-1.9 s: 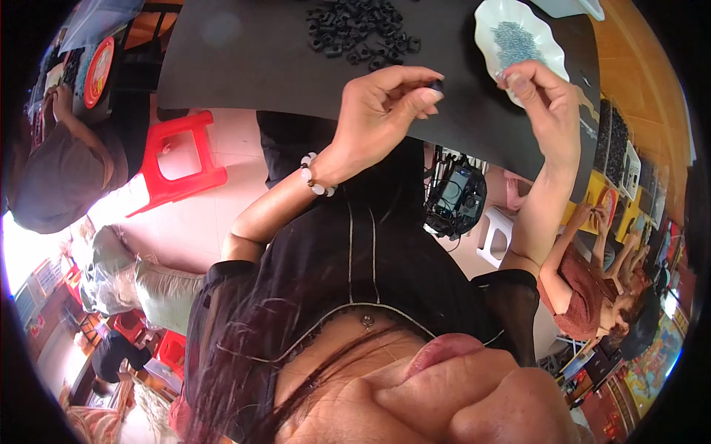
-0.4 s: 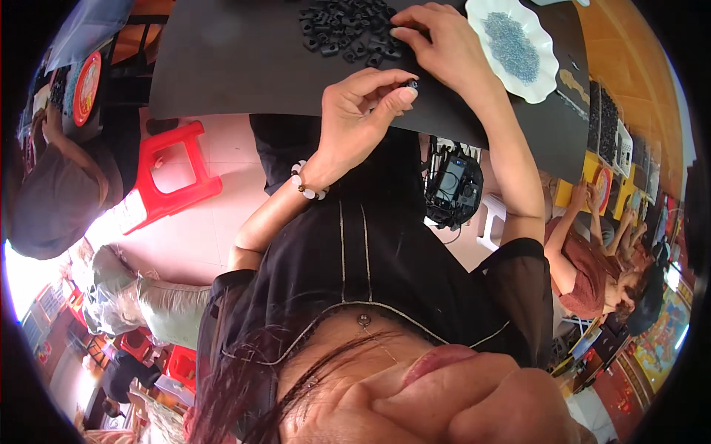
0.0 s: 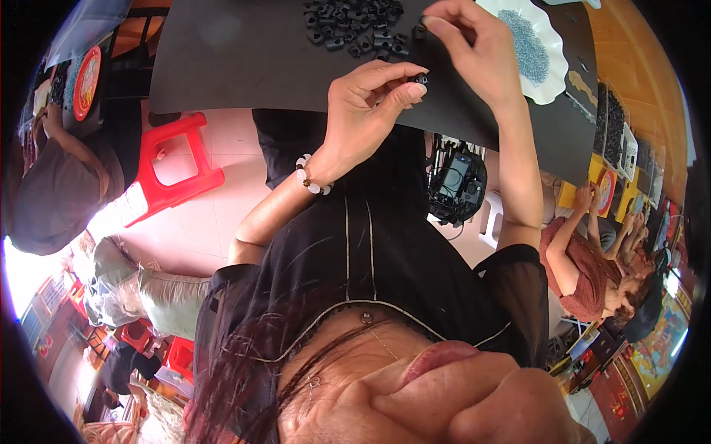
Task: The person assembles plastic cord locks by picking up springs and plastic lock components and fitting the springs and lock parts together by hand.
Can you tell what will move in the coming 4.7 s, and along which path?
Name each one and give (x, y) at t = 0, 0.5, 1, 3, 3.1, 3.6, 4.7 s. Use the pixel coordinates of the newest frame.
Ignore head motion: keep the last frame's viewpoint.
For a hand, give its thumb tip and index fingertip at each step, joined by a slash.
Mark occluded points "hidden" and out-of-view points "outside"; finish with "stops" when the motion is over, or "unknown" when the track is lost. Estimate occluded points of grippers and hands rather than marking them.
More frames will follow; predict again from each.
black cord lock plunger: (419, 79) (450, 102) (462, 111) (490, 129) (492, 128) (491, 114) hidden
black cord lock housing: (423, 20) (464, 104) (480, 117) (498, 133) (500, 132) (500, 112) hidden
left hand: (422, 90)/(425, 73) (449, 109)/(455, 93) (456, 116)/(466, 103) (486, 129)/(505, 117) (486, 129)/(504, 115) (488, 127)/(498, 101) (448, 93)/(449, 91)
right hand: (437, 21)/(434, 17) (470, 105)/(468, 97) (486, 117)/(483, 111) (520, 128)/(478, 113) (522, 127)/(479, 111) (523, 113)/(501, 105) (455, 10)/outside

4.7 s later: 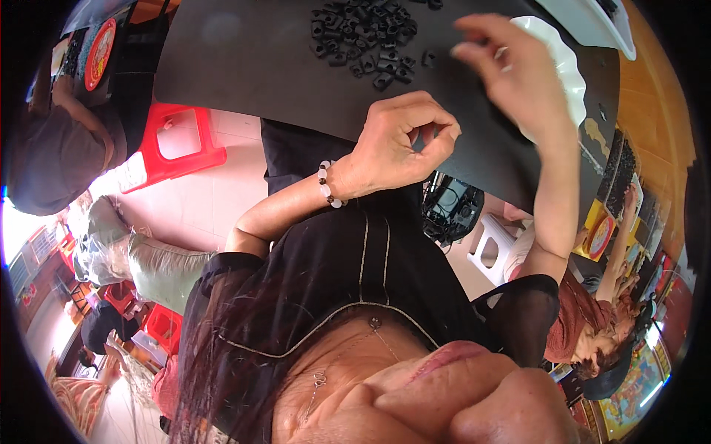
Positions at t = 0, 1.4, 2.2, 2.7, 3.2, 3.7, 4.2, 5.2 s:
black cord lock plunger: (428, 59) (459, 118) (472, 135) (495, 145) (491, 160) (476, 152) (419, 120) (460, 150)
small metal spring: hidden hidden (547, 148) (564, 151) (506, 167) (482, 155) (418, 118) hidden
black cord lock housing: hidden (411, 64) (411, 64) (411, 64) (411, 64) (411, 64) (415, 61) (470, 158)
left hand: (449, 135)/(451, 133) (467, 129)/(478, 116) (485, 153)/(485, 135) (499, 157)/(502, 143) (492, 172)/(497, 155) (472, 160)/(477, 150) (413, 129)/(416, 110) (449, 157)/(458, 142)
right hand: (478, 44)/(472, 24) (562, 146)/(560, 135) (553, 154)/(557, 146) (572, 151)/(565, 144) (515, 167)/(518, 165) (486, 154)/(495, 143) (430, 66)/(429, 56) (473, 164)/(478, 155)

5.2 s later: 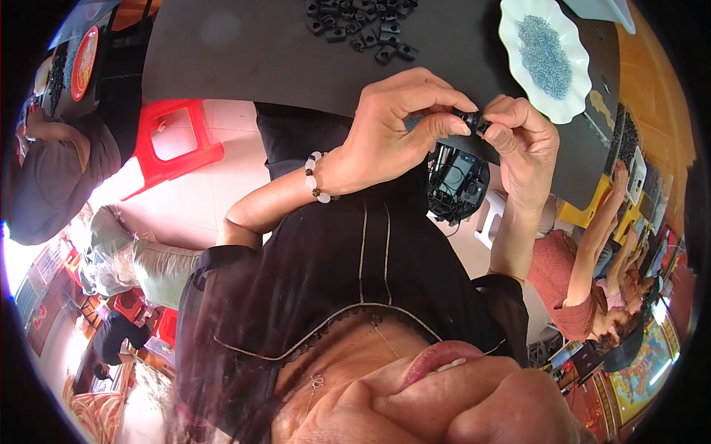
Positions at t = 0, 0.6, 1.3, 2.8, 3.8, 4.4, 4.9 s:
black cord lock plunger: (468, 119) (470, 131) (466, 150) (487, 147) outside hidden hidden
black cord lock housing: (481, 124) (482, 134) (474, 152) (495, 149) hidden hidden hidden
black cord lock plunger: hidden hidden hidden hidden outside outside (459, 78)
left hand: (459, 124)/(467, 109) (460, 135)/(468, 120) (454, 145)/(473, 137) (477, 152)/(493, 130) (446, 105)/(443, 100) (441, 99)/(434, 103) (447, 77)/(457, 64)
right hand: (485, 130)/(489, 121) (488, 140)/(490, 136) (474, 151)/(484, 154) (521, 156)/(474, 131) (601, 5)/(600, 4) outside (465, 98)/(465, 76)

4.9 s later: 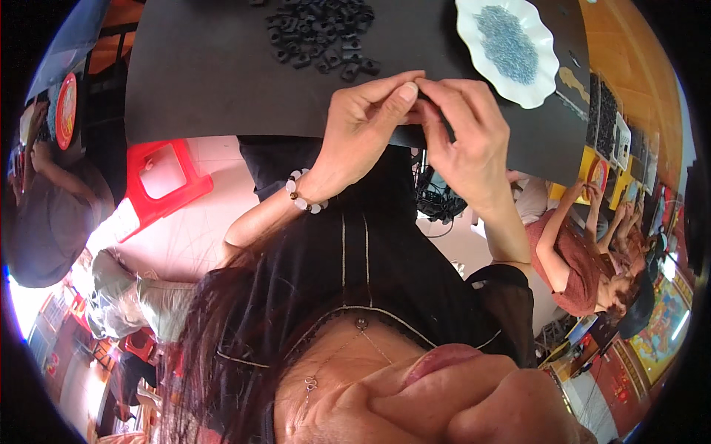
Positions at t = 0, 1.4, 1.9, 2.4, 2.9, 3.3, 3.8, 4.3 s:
black cord lock plunger: (420, 89) (411, 104) (415, 102) (412, 104) (431, 98) (495, 80) (492, 114) (441, 119)
small metal spring: hidden hidden hidden hidden (517, 33) (527, 51) (501, 100) (482, 104)
left hand: (410, 88)/(419, 72) (413, 114)/(425, 88) (422, 118)/(427, 92) (422, 120)/(425, 92) (434, 107)/(439, 86) (491, 88)/(493, 66) (486, 127)/(489, 97) (432, 97)/(448, 98)
right hand: (431, 104)/(427, 84) (505, 61)/(500, 54) (508, 50)/(503, 42) (499, 53)/(495, 47) (522, 37)/(516, 34) (538, 49)/(523, 42) (518, 98)/(501, 87) (497, 103)/(479, 94)

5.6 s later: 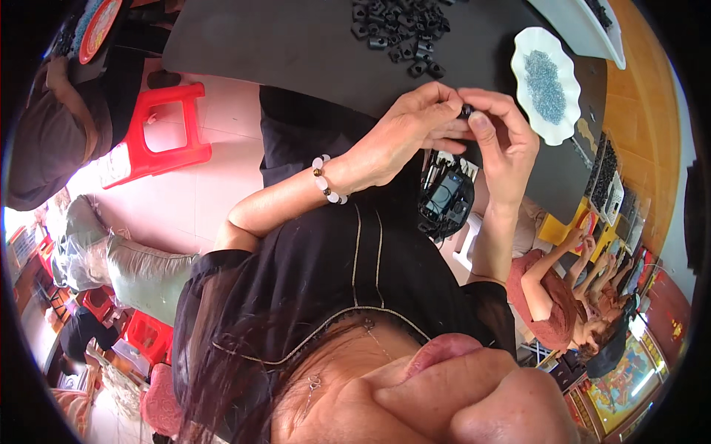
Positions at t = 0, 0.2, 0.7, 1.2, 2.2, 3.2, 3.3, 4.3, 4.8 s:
black cord lock plunger: (464, 112) (466, 112) (439, 98) (420, 117) (406, 114) (407, 68) (408, 70) (440, 116) (438, 137)
black cord lock housing: hidden hidden hidden hidden (429, 24) (446, 36) (444, 40) (454, 122) (450, 140)
left hand: (460, 95)/(468, 105) (460, 109)/(465, 109) (437, 105)/(443, 95) (417, 117)/(420, 113) (403, 119)/(414, 104) (407, 77)/(414, 57) (408, 77)/(414, 57) (438, 121)/(445, 102) (430, 134)/(445, 126)
right hand: (477, 112)/(474, 100) (465, 115)/(470, 103) (442, 103)/(443, 91) (451, 96)/(456, 87) (439, 31)/(438, 17) (452, 44)/(451, 33) (453, 48)/(452, 37) (458, 126)/(461, 117) (450, 141)/(455, 139)

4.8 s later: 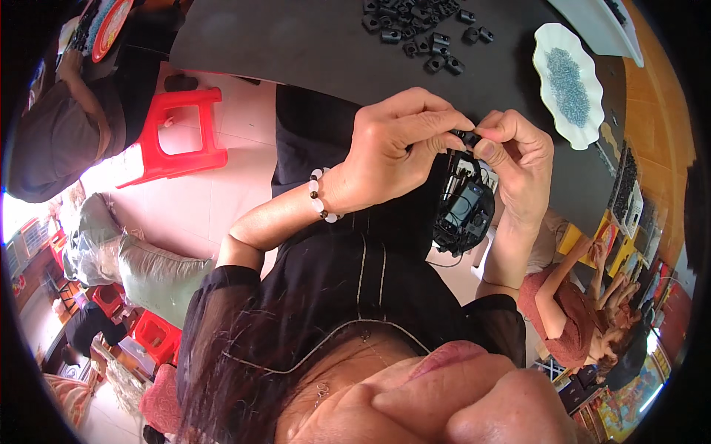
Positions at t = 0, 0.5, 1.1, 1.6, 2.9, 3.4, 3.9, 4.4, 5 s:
black cord lock plunger: (460, 137) (474, 135) (478, 147) (480, 113) hidden hidden hidden hidden hidden
black cord lock housing: (473, 140) (488, 139) (487, 151) (496, 115) hidden hidden hidden hidden hidden
black cord lock plunger: hidden hidden hidden hidden (469, 74) (470, 80) (462, 79) (462, 77) (499, 90)
left hand: (451, 133)/(468, 123) (470, 140)/(487, 126) (474, 149)/(493, 136) (477, 127)/(488, 99) (470, 85)/(470, 65) (471, 81)/(476, 83) (470, 91)/(470, 77) (471, 90)/(470, 76) (504, 97)/(503, 86)
right hand: (473, 142)/(479, 139) (489, 146)/(493, 129) (501, 155)/(468, 118) (513, 119)/(496, 114) (487, 88)/(485, 73) (587, 93)/(586, 83) (560, 87)/(558, 79) (561, 92)/(561, 90) (579, 83)/(575, 82)

